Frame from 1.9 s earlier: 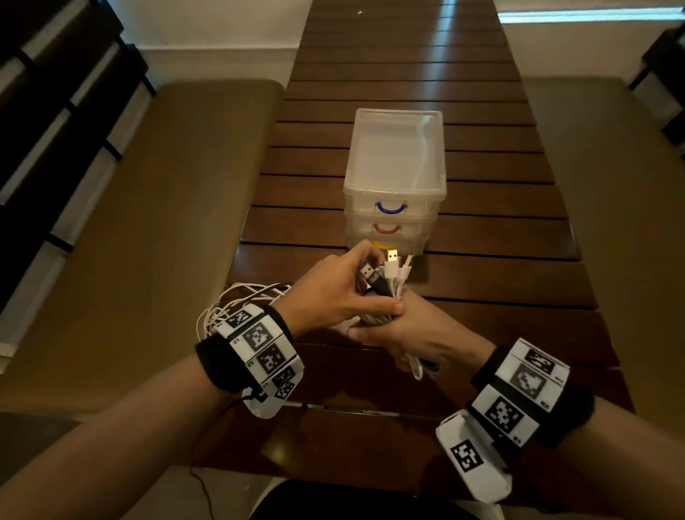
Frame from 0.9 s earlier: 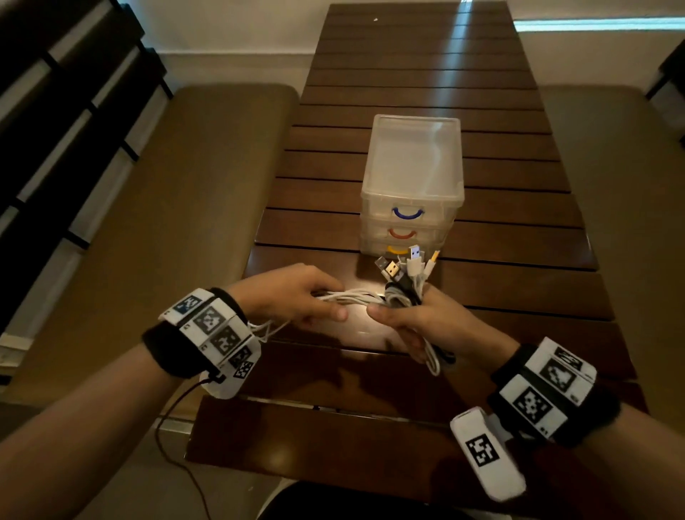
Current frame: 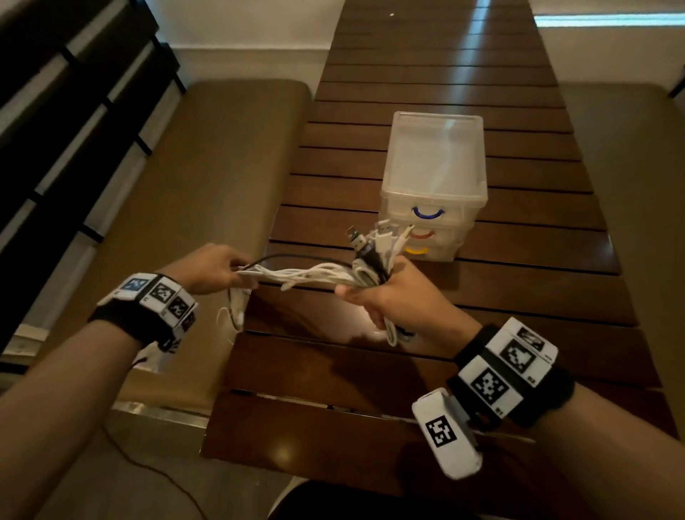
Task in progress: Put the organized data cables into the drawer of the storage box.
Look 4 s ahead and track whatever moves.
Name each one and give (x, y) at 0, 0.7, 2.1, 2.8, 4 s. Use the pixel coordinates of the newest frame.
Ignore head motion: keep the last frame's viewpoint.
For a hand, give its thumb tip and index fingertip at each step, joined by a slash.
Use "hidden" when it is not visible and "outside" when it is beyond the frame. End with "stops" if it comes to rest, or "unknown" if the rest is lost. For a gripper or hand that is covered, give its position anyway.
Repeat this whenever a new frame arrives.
bundle of white and black data cables: (370, 273) (447, 279) (430, 296) (428, 288) (436, 276)
left hand: (261, 282)/(250, 285) (391, 306)/(391, 206) (425, 272)/(432, 262) (432, 354)/(437, 328) (313, 340)/(293, 337)
right hand: (337, 286)/(358, 298) (406, 287)/(440, 310) (411, 271)/(391, 242) (395, 270)/(384, 255) (395, 258)/(404, 272)

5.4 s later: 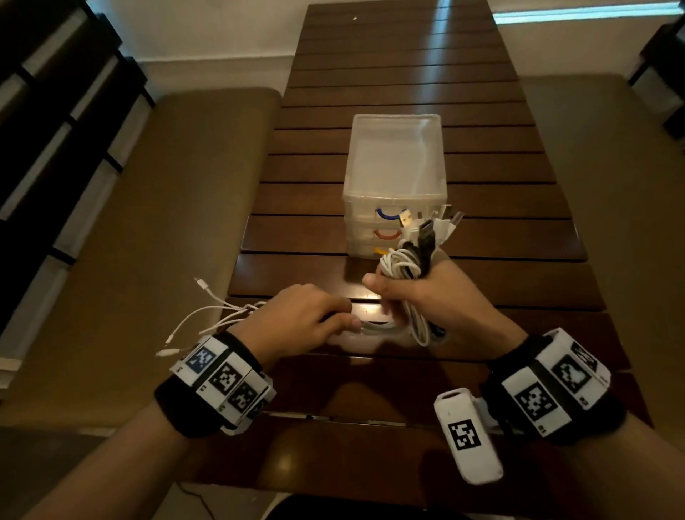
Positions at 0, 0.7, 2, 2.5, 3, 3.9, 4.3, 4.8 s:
bundle of white and black data cables: (407, 279) (373, 319) (390, 306) (411, 295) (416, 294) (398, 299) (397, 288) (390, 277)
left hand: (362, 317)/(341, 335) (355, 345)/(348, 330) (306, 339)/(305, 254) (375, 296)/(350, 322) (381, 270)/(388, 315) (384, 287)/(395, 297) (377, 271)/(379, 268) (417, 332)/(404, 273)
right hand: (363, 280)/(377, 289) (335, 333)/(324, 310) (375, 329)/(383, 317) (384, 310)/(396, 314) (385, 288)/(370, 255) (362, 293)/(356, 280) (358, 268)/(357, 259) (359, 266)/(360, 265)

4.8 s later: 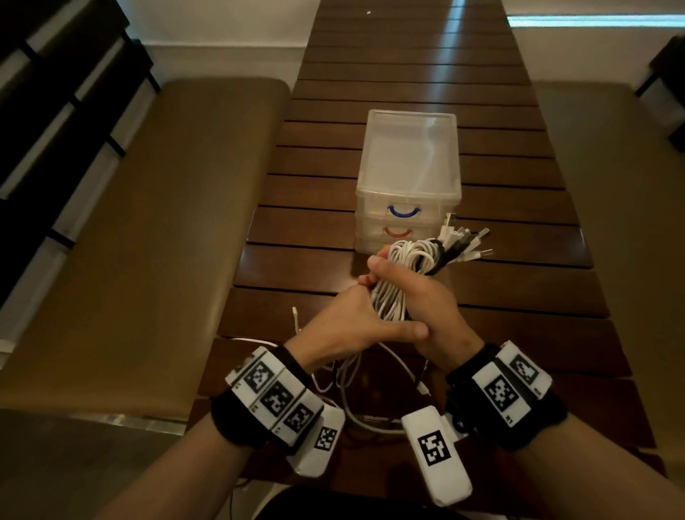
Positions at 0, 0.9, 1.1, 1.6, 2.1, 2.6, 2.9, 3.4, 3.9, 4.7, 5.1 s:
bundle of white and black data cables: (402, 274) (405, 276) (403, 269) (428, 241) (412, 253) (418, 267) (422, 269) (438, 270) (425, 281) (407, 322) (403, 329)
left hand: (428, 330)/(416, 271) (409, 340)/(425, 282) (410, 336)/(425, 294) (332, 340)/(323, 336) (256, 321)/(242, 323) (262, 323)/(259, 264) (405, 338)/(410, 273) (355, 315)/(341, 333) (373, 332)/(340, 326) (393, 320)/(399, 336) (388, 334)/(372, 331)
right hand: (372, 262)/(372, 261) (362, 266)/(368, 227) (361, 268)/(371, 255) (387, 241)/(394, 226) (373, 256)/(382, 240) (383, 267)/(392, 252) (391, 264)/(397, 245) (404, 270)/(414, 254) (391, 290)/(396, 280) (369, 314)/(353, 280) (370, 361)/(356, 337)

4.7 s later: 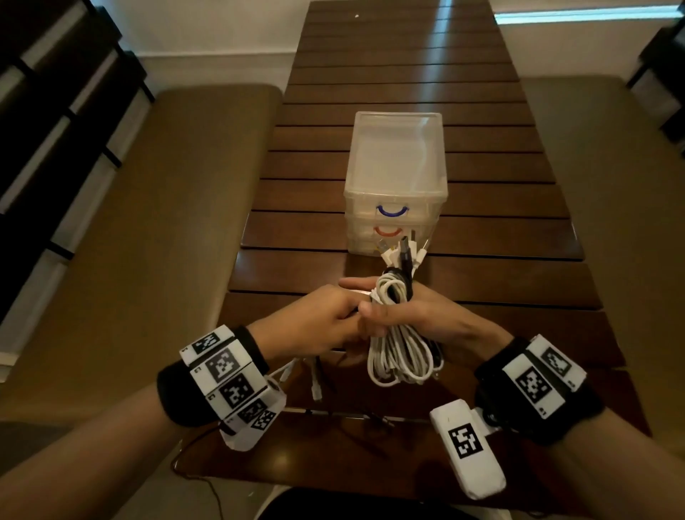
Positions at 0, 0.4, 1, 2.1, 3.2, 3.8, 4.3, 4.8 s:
bundle of white and black data cables: (396, 319) (394, 327) (376, 317) (398, 312) (400, 299) (404, 301) (405, 307) (408, 294)
left hand: (382, 318)/(388, 333) (379, 332)/(364, 330) (365, 332)/(357, 335) (359, 261)/(400, 271) (383, 274)/(339, 246) (426, 330)/(369, 261) (409, 317)/(382, 266) (384, 307)/(363, 254)
right hand: (357, 313)/(343, 280) (360, 359)/(347, 337) (347, 343)/(346, 319) (365, 319)/(360, 279) (370, 293)/(369, 278) (375, 300)/(370, 289) (372, 305)/(371, 290) (384, 292)/(384, 278)

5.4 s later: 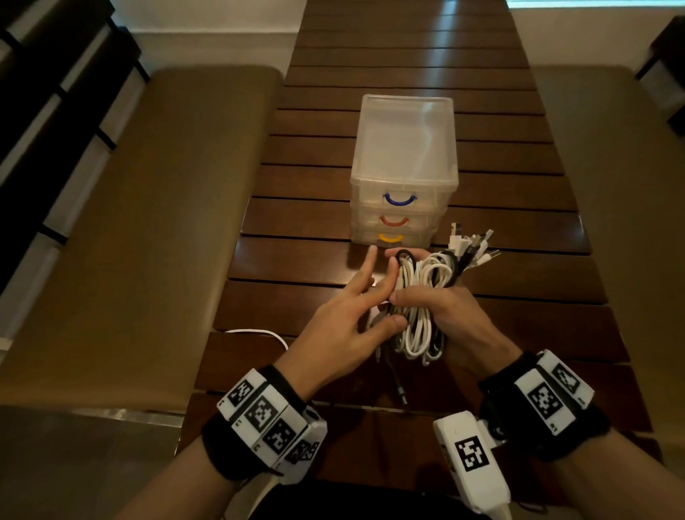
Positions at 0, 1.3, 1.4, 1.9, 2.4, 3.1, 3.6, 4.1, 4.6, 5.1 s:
bundle of white and black data cables: (422, 296) (416, 275) (422, 275) (401, 282) (403, 288) (393, 282) (407, 264) (385, 299) (396, 308) (396, 290)
left hand: (408, 319)/(405, 258) (393, 326)/(395, 275) (393, 315)/(403, 290) (425, 350)/(417, 323) (424, 357)/(420, 347) (410, 350)/(409, 332) (223, 317)/(210, 335) (340, 275)/(337, 304) (352, 259)/(358, 281) (367, 237)/(380, 267)
right hand: (391, 298)/(387, 255) (381, 263)/(396, 263) (388, 262)/(404, 249) (366, 279)/(375, 227) (362, 288)/(361, 251) (360, 288)/(359, 258) (373, 263)/(375, 228) (347, 307)/(350, 269) (353, 307)/(367, 269) (357, 293)/(361, 267)

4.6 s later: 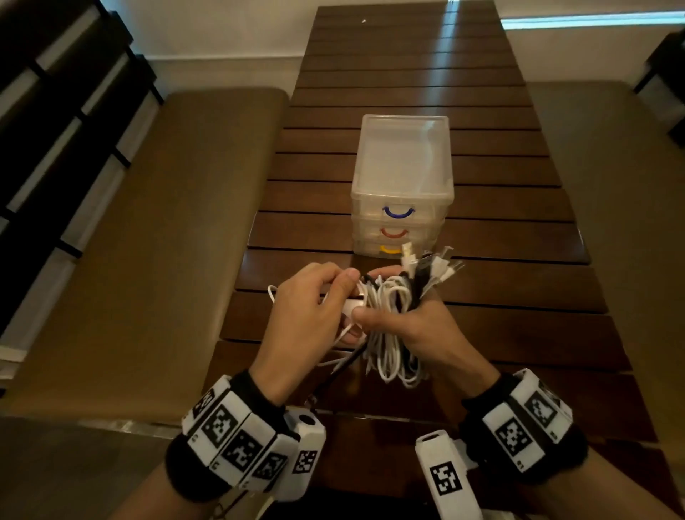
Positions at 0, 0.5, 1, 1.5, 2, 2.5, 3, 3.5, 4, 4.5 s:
bundle of white and black data cables: (394, 315) (395, 298) (416, 280) (414, 282) (413, 288) (409, 316) (419, 299) (427, 293) (429, 288) (422, 290)
left hand: (352, 269)/(358, 290) (367, 248)/(379, 276) (365, 279)/(378, 264) (397, 282)/(393, 239) (401, 293)/(375, 224) (291, 272)/(313, 283) (331, 293)/(345, 261) (363, 297)/(377, 276) (396, 309)/(402, 281) (396, 281)/(395, 258)
right hand: (353, 314)/(367, 279) (358, 302)/(362, 277) (392, 279)/(393, 272) (388, 280)/(385, 269) (380, 281)/(381, 271) (383, 323)/(374, 286) (394, 298)/(399, 294) (401, 294)/(397, 264) (401, 285)/(405, 249) (392, 275)/(400, 253)

